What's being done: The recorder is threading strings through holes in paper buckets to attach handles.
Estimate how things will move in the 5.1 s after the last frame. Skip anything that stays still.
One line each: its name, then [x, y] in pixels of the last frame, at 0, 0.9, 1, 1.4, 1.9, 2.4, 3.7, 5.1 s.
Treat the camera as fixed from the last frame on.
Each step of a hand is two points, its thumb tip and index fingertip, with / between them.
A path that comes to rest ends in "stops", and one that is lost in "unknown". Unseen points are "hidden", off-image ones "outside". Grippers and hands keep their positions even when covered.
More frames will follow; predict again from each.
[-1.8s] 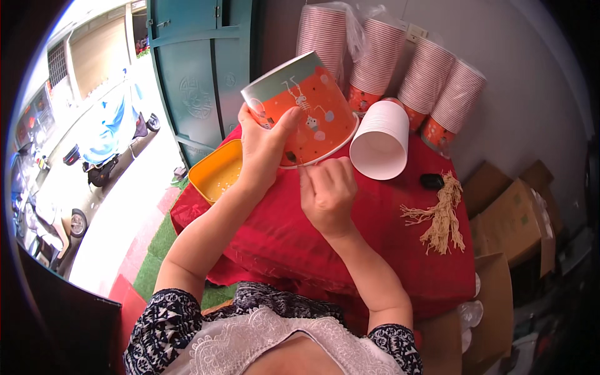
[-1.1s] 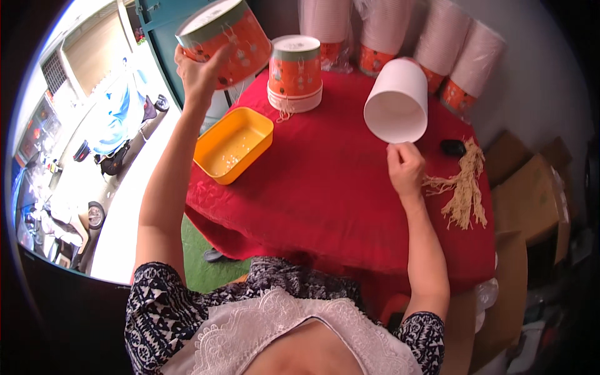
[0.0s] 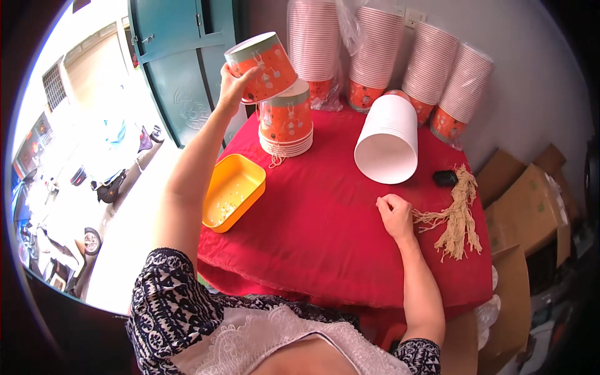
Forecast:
orange printed paper bucket: [262, 67] [284, 84] [285, 86] [286, 98] [285, 102] [286, 105] stops
left hand: [257, 68]/[236, 61] [287, 88]/[255, 69] [287, 91]/[255, 71] [291, 105]/[253, 83] [290, 110]/[259, 85] [289, 114]/[263, 87] [278, 118]/[274, 112] [354, 153]/[345, 150]

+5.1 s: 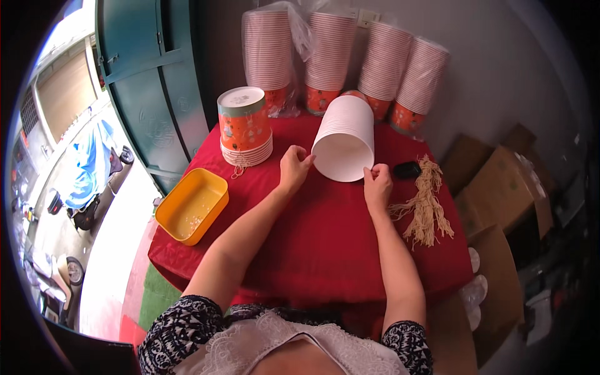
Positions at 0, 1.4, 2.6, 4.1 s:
orange printed paper bucket: [342, 154] [318, 166] [294, 175] [315, 175]
left hand: [312, 157]/[303, 156] [274, 195]/[278, 154] [294, 202]/[288, 191] [298, 210]/[295, 205]
right hand: [366, 169]/[373, 170] [349, 185]/[341, 175] [313, 207]/[317, 199] [303, 218]/[305, 207]

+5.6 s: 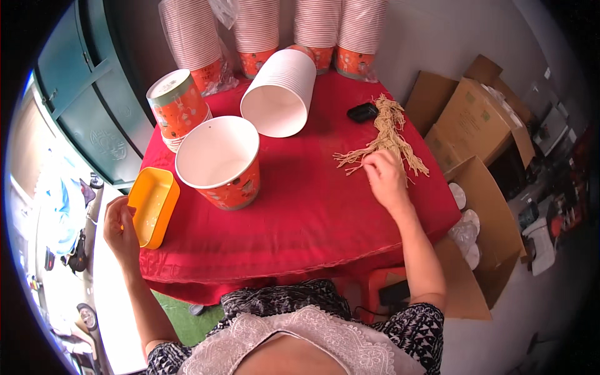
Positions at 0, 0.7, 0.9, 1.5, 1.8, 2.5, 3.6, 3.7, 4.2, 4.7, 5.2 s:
orange printed paper bucket: [220, 164] [220, 164] [220, 164] [220, 164] [220, 164] [220, 164] [219, 176] stops
single beige string: hidden hidden hidden [338, 214] [337, 193] [319, 219] [326, 206] [328, 205] [327, 206] [324, 209] [320, 212]
left hand: [124, 207]/[127, 198] [150, 224]/[157, 218] [153, 223]/[159, 218] [196, 229]/[203, 224] [246, 221]/[254, 210] [260, 242]/[257, 243] [229, 201]/[225, 195] [232, 209]/[229, 203] [211, 187]/[208, 186] [215, 186]/[210, 186] [233, 183]/[242, 168]
right hand: [364, 165]/[367, 164] [374, 154]/[372, 152] [372, 156]/[373, 155] [289, 247]/[293, 244] [281, 212]/[283, 215] [271, 227]/[265, 221] [275, 205]/[284, 218] [278, 204]/[287, 216] [272, 200]/[279, 210] [269, 198]/[275, 208] [262, 191]/[268, 199]

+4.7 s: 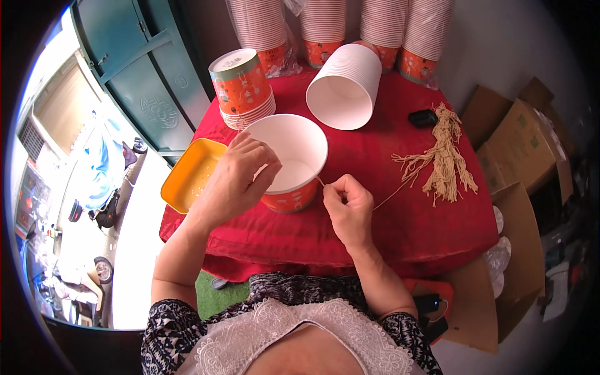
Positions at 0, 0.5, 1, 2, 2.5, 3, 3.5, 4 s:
orange printed paper bucket: [287, 162] [282, 162] [281, 161] [286, 136] [293, 134] [299, 131] stops
single beige string: [378, 207] [374, 209] [353, 218] [348, 194] [394, 192] [396, 190] [339, 163] [328, 204]
left hand: [276, 166]/[271, 166] [294, 166]/[304, 153] [309, 175]/[306, 175] [321, 169]/[320, 169] [328, 160]/[327, 166] [328, 155]/[327, 160] [334, 169]/[332, 170] [330, 166]/[330, 166]
right hand: [326, 187]/[331, 198] [320, 179]/[325, 188] [328, 153]/[326, 186] [322, 157]/[326, 170] [332, 158]/[337, 162] [331, 173]/[334, 172] [335, 159]/[334, 167] [324, 166]/[328, 178]

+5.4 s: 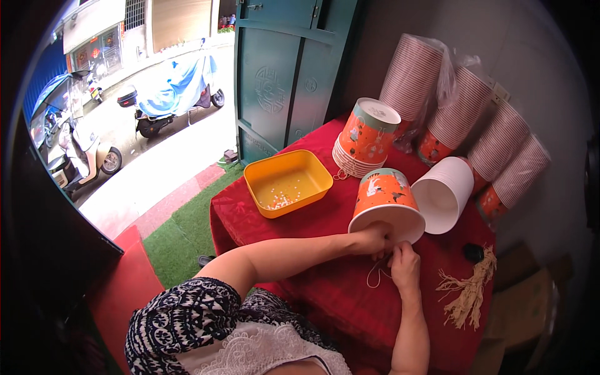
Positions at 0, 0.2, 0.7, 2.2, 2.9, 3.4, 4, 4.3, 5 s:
single beige string: [373, 279] [373, 280] [371, 282] [366, 278] [367, 279] [367, 279] [368, 279] [370, 278] [385, 270]
left hand: [392, 245]/[388, 247] [390, 243]/[388, 246] [389, 248]/[385, 250] [383, 244]/[381, 236] [379, 242]/[377, 239] [380, 238]/[374, 236] [388, 242]/[381, 243] stops
right hand: [398, 246]/[396, 249] [394, 249]/[394, 252] [396, 247]/[396, 244] [395, 245]/[391, 238] [388, 251]/[391, 248] [389, 255]/[390, 251] [389, 254]/[389, 249] [398, 248]/[399, 248] [403, 251]/[399, 249]

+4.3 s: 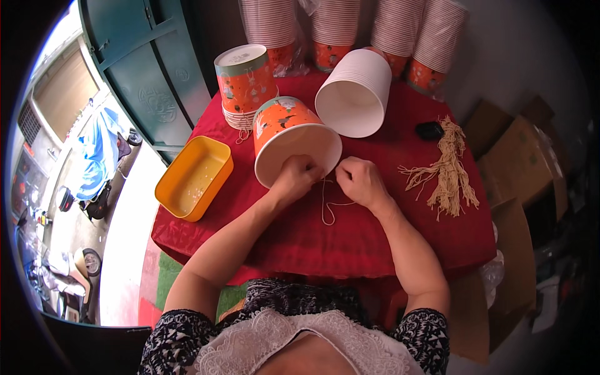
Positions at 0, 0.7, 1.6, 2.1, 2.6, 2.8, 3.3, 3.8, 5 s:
single beige string: [328, 216] [338, 200] [338, 199] [346, 197] [328, 181] [328, 179] [348, 194] [371, 193] [370, 190]
left hand: [322, 170]/[316, 175] [322, 169]/[316, 174] [318, 178]/[321, 174] [319, 183]/[321, 176] [319, 180]/[321, 175] [319, 180]/[321, 175] [320, 178]/[320, 176] [321, 175]/[319, 176] [312, 176]/[313, 176]
right hand: [338, 170]/[340, 170] [343, 171]/[337, 172] [334, 174]/[336, 174] [343, 170]/[342, 171] [332, 182]/[334, 175] [331, 179]/[332, 175] [355, 165]/[355, 167] [328, 176]/[332, 170] [322, 173]/[324, 171]

